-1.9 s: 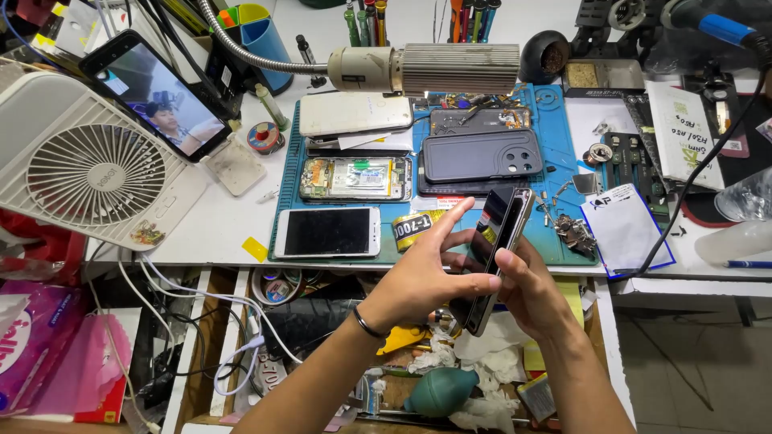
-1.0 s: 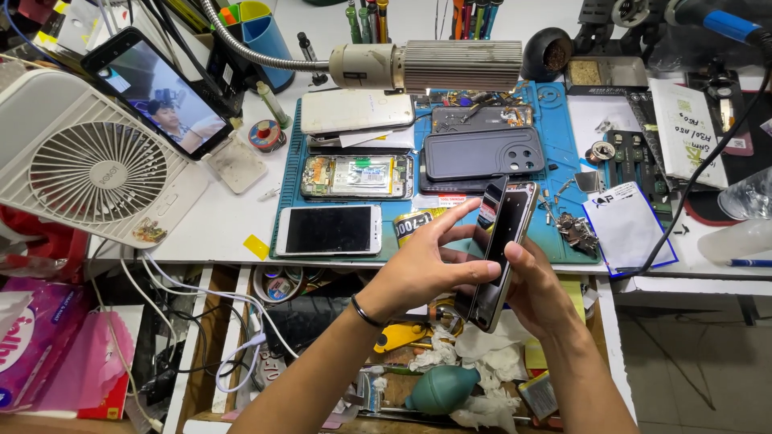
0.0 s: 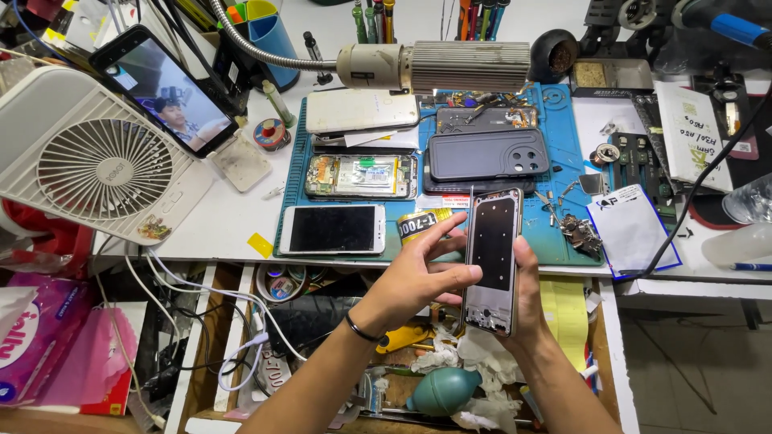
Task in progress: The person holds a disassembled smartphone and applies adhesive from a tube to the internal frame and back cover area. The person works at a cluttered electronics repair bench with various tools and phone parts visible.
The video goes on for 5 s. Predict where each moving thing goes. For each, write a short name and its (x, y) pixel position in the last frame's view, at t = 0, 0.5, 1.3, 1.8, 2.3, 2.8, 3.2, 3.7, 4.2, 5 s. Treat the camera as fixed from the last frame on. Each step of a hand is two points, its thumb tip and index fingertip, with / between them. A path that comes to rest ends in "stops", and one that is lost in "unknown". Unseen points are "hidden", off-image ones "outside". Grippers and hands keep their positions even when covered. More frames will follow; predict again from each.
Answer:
disassembled smartphone with hinged screen: (492, 260) (496, 261) (514, 255) (528, 252) (523, 252) (516, 254) (505, 254) (502, 255) (503, 254) (519, 247)
left hand: (482, 277)/(463, 214) (472, 273)/(461, 218) (480, 256)/(469, 212) (445, 217)/(437, 186) (477, 230)/(479, 213) (481, 222)/(485, 207) (463, 222)/(475, 207) (465, 225)/(469, 201) (461, 225)/(475, 201) (431, 202)/(431, 179)
right hand: (522, 235)/(463, 221) (532, 230)/(467, 218) (565, 224)/(507, 209) (585, 215)/(519, 202) (582, 225)/(521, 207) (566, 228)/(508, 210) (561, 233)/(503, 213) (559, 232)/(504, 209) (558, 232)/(505, 210) (583, 231)/(524, 202)

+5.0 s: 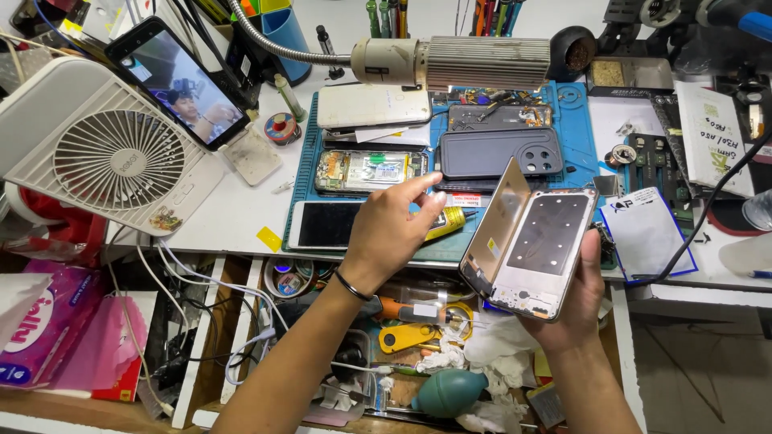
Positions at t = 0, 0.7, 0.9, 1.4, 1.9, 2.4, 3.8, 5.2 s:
disassembled smartphone with hinged screen: (531, 247) (545, 244) (552, 243) (545, 244) (544, 243) (547, 242) (520, 252) (504, 208)
yellow T-7000 glue tube: (439, 222) (447, 219) (440, 215) (398, 236) (370, 223) (375, 247) (460, 195) (438, 144)
left hand: (442, 200)/(442, 176) (440, 236)/(453, 204) (439, 232)/(448, 198) (384, 234)/(384, 206) (357, 232)/(378, 220) (356, 254)/(385, 260) (493, 232)/(487, 205) (491, 183)/(487, 184)
right hand: (597, 233)/(537, 202) (614, 233)/(554, 196) (626, 230)/(564, 193) (614, 233)/(555, 197) (614, 231)/(555, 196) (614, 233)/(552, 197) (574, 247)/(513, 213) (537, 205)/(488, 196)

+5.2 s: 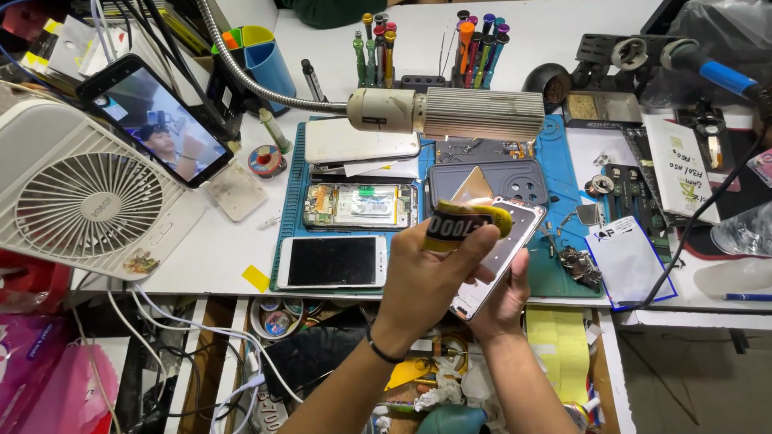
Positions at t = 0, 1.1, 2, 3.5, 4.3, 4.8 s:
disassembled smartphone with hinged screen: (501, 247) (490, 253) (509, 305) (496, 318) stops
yellow T-7000 glue tube: (463, 225) (351, 229) (451, 260) hidden hidden hidden
left hand: (496, 235)/(489, 232) (367, 226)/(381, 227) (465, 264)/(447, 238) (442, 283)/(495, 281) (437, 287)/(495, 279) (436, 282)/(498, 282)
right hand: (533, 244)/(486, 236) (550, 249)/(502, 217) (568, 297)/(509, 264) (534, 284)/(478, 290) (528, 282)/(480, 290) (527, 280)/(486, 291)

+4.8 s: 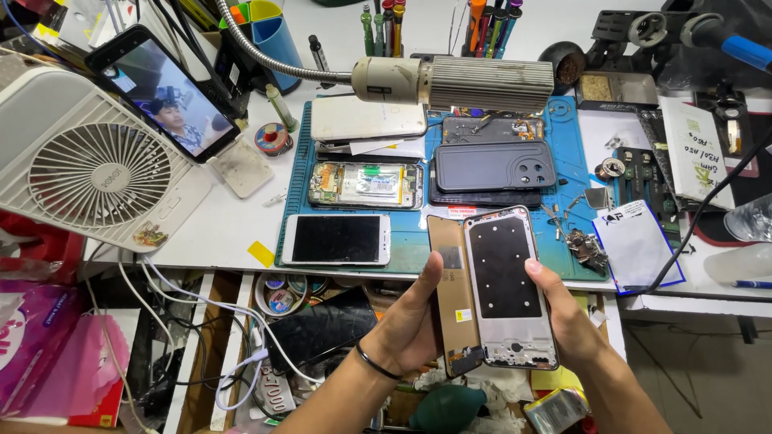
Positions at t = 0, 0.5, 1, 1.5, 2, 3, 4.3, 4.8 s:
disassembled smartphone with hinged screen: (495, 292) (486, 288) (488, 287) (489, 286) (480, 280) (480, 279) (355, 225) (351, 225)
left hand: (435, 257)/(499, 261) (431, 251)/(483, 255) (433, 258)/(493, 260) (430, 257)/(492, 252) (415, 250)/(481, 237) (408, 242)/(483, 239) (273, 208)/(336, 179) (264, 215)/(325, 180)
right hand: (529, 261)/(488, 271) (524, 257)/(478, 269) (525, 258)/(482, 268) (523, 254)/(481, 263) (523, 241)/(477, 257) (524, 242)/(497, 265) (468, 269)/(458, 225) (473, 262)/(462, 235)

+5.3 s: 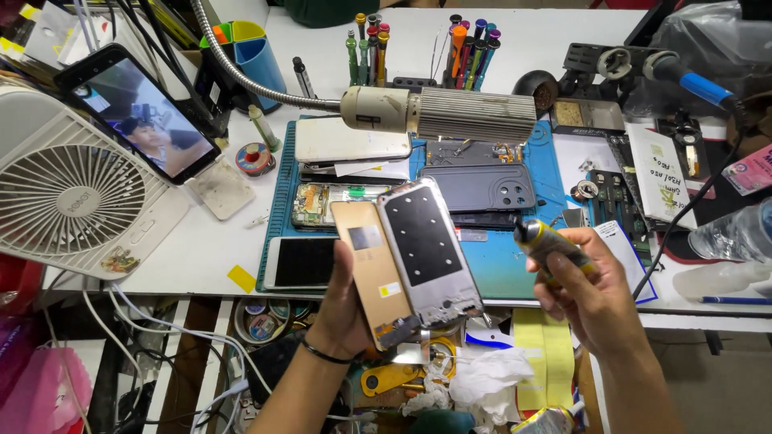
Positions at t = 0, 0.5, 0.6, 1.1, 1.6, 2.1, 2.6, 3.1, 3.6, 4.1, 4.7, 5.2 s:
disassembled smartphone with hinged screen: (410, 262) (432, 288) (431, 287) (436, 282) (444, 282) (445, 283) (444, 283) (443, 283) (441, 281) (443, 288) (449, 292) (441, 248)
yellow T-7000 glue tube: (552, 248) (535, 249) (534, 248) (548, 231) (554, 241) (507, 249) (502, 270) (506, 272) (512, 270) (539, 280) (577, 285) (565, 248)
left hand: (340, 250)/(411, 222) (377, 276)/(435, 258) (375, 276)/(433, 259) (386, 274)/(434, 252) (394, 275)/(442, 254) (400, 278)/(444, 260) (401, 282)/(443, 262) (400, 284)/(440, 263) (394, 278)/(440, 259) (390, 284)/(440, 261) (387, 274)/(448, 276) (391, 249)/(437, 221)
right hand: (555, 260)/(554, 250) (543, 254)/(525, 260) (541, 251)/(527, 259) (556, 232)/(539, 201) (549, 238)/(535, 210) (490, 242)/(491, 220) (488, 265)/(492, 244) (494, 267)/(498, 247) (500, 263)/(502, 244) (521, 271)/(526, 251) (566, 281)/(559, 252) (553, 242)/(550, 218)

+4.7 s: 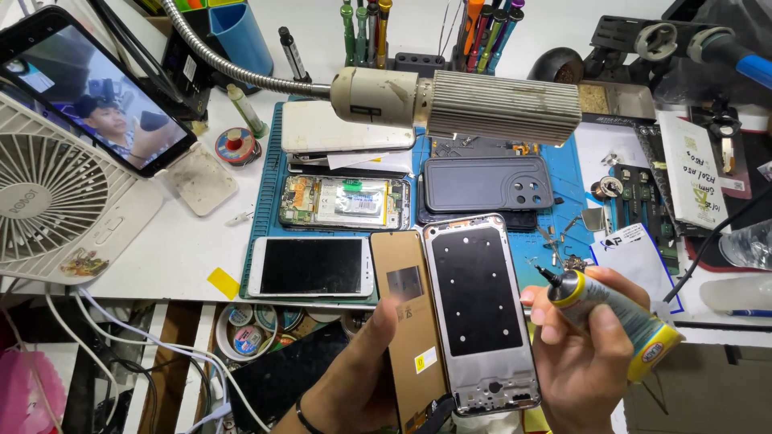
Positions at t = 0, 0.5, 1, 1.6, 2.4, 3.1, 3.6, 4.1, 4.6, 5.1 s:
disassembled smartphone with hinged screen: (458, 319) (451, 269) (451, 264) (459, 288) (444, 291) stops
yellow T-7000 glue tube: (613, 318) (598, 273) (593, 273) (547, 260) (483, 261) stops
left hand: (387, 303)/(456, 294) (392, 276)/(445, 230) (398, 282)/(448, 223) (406, 282)/(466, 259) (410, 301)/(454, 258) (411, 299)/(460, 260) (410, 301)/(461, 260) (411, 299)/(465, 262) (410, 301)/(462, 256) (411, 299)/(466, 264)
right hand: (599, 312)/(591, 276) (584, 264)/(582, 235) (584, 268)/(580, 238) (529, 250)/(526, 228) (470, 257)/(475, 235) (471, 256)/(478, 233) (468, 256)/(471, 234) stops

